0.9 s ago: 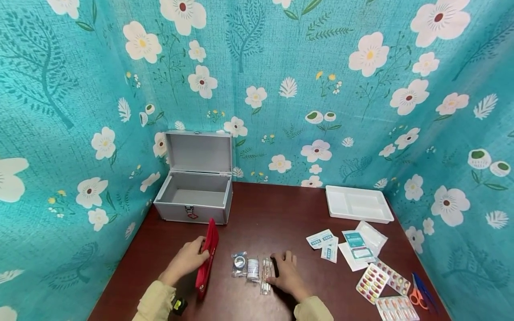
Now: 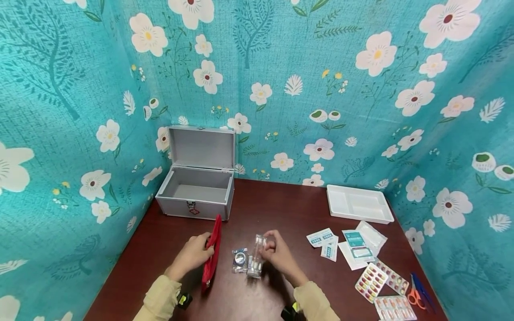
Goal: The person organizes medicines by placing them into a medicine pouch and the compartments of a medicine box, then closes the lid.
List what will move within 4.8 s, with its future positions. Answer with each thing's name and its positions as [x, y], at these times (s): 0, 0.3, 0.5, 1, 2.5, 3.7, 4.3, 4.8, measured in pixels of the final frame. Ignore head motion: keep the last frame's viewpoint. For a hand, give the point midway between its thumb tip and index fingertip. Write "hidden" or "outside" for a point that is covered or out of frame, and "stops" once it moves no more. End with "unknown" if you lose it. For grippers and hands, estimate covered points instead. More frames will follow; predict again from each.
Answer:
packet of cotton swabs: [258, 252] [247, 244] [241, 243] [226, 244] hidden hidden hidden hidden
wrapped white bandage roll: [254, 268] [254, 268] [254, 268] [254, 268] [254, 268] [253, 267] [253, 259] [239, 244]
right hand: [266, 247] [254, 236] [247, 236] [232, 239] [218, 251] [258, 266] [257, 257] [246, 238]

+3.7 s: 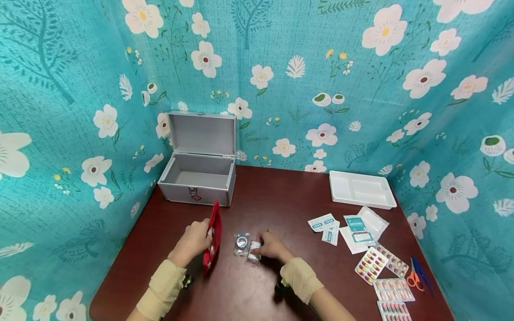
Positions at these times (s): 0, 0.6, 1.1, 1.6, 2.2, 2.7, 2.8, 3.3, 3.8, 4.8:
wrapped white bandage roll: [255, 251] [254, 243] [240, 229] [222, 227] [224, 228] [223, 226] [222, 226] [217, 236] stops
right hand: [259, 250] [258, 241] [247, 223] [228, 224] [229, 227] [226, 225] [225, 226] [224, 238] [231, 223] [246, 243]

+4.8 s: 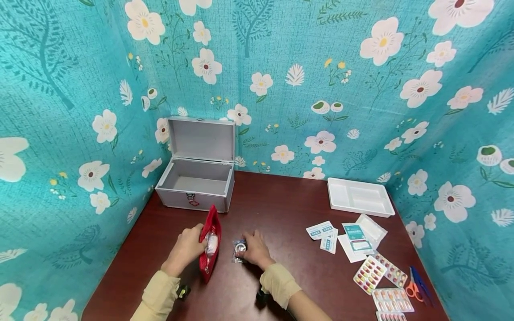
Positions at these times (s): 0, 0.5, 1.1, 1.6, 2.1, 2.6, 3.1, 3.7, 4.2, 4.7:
tape roll in clear wrapper: [240, 249] [241, 239] [227, 231] [222, 233] [218, 236] [215, 239] [213, 236] [210, 236] [211, 235] [219, 235]
left hand: [210, 237] [211, 237] [212, 237] [212, 237] [212, 237] [212, 238] [210, 237] [206, 236] [204, 253] [208, 265]
right hand: [243, 250] [246, 238] [232, 228] [227, 231] [221, 233] [221, 234] [216, 240] [224, 241] [210, 271] [211, 273]

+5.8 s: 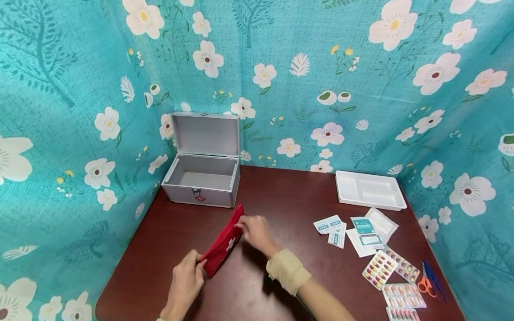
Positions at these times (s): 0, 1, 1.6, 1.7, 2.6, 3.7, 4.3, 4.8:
red first aid pouch: [222, 242] [226, 238] [213, 178] [211, 175] [205, 174] [205, 181] stops
left hand: [207, 262] [207, 249] [192, 174] [194, 169] [193, 168] [273, 193] [322, 197] [340, 188]
right hand: [243, 226] [248, 222] [242, 181] [240, 176] [225, 177] [289, 193] [400, 199] [409, 202]

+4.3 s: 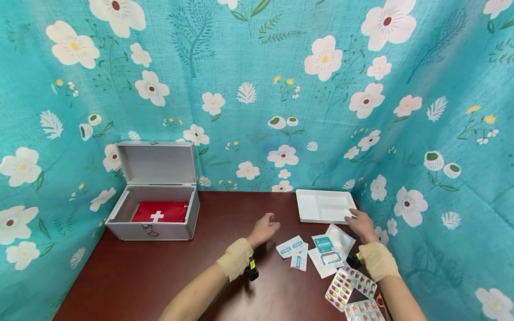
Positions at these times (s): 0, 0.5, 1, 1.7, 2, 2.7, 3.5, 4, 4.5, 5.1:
white compartment tray: [327, 207] [327, 207] [317, 205] [260, 211] [246, 223] [237, 268] stops
blister pack of red-yellow capsules: [341, 290] [341, 290] [341, 290] [341, 290] [341, 290] [341, 290] [338, 289] [331, 287] [306, 275] [265, 278]
left hand: [282, 219] [300, 207] [294, 206] [234, 216] [218, 229] [202, 276] stops
right hand: [353, 214] [363, 215] [353, 217] [295, 222] [283, 236] [281, 289] [347, 278] [344, 278] [320, 265] [278, 271]

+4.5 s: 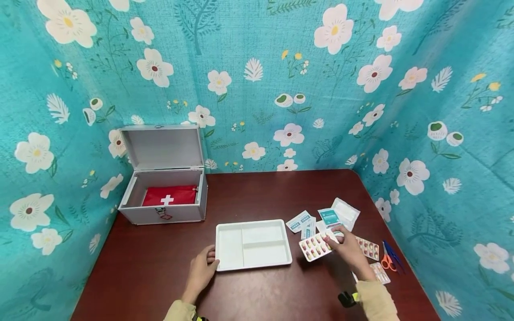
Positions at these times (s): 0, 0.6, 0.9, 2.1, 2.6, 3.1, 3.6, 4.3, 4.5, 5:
blister pack of red-yellow capsules: [318, 245] [279, 250] [270, 254] [263, 257] stops
blister pack of red-yellow capsules: [366, 248] [366, 248] [366, 248] [359, 246] [358, 244] [362, 244] [357, 237] [309, 241] [302, 242] [273, 247]
right hand: [331, 235] [292, 243] [281, 247] [361, 241] [366, 244] [369, 240] [360, 232] [313, 237] [302, 238] [278, 243]

